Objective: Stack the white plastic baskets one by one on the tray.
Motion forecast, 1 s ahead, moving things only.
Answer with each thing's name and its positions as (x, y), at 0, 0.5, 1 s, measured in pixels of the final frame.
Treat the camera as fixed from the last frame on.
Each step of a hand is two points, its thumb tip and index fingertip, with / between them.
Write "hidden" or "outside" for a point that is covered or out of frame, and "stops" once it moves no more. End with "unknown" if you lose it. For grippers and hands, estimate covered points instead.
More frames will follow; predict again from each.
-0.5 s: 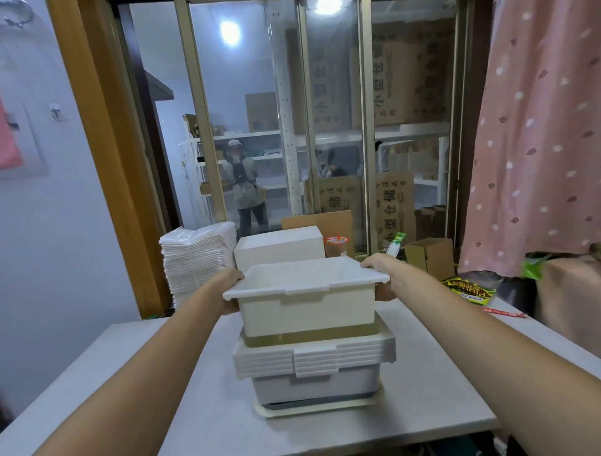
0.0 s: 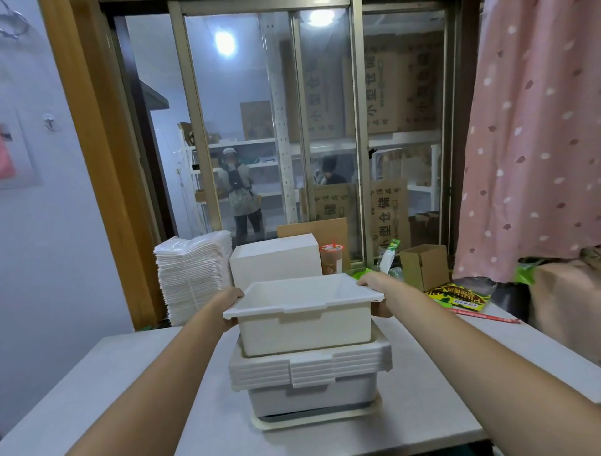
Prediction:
left hand: (245, 299)/(245, 302) (243, 311)/(243, 315) (244, 310)/(243, 315)

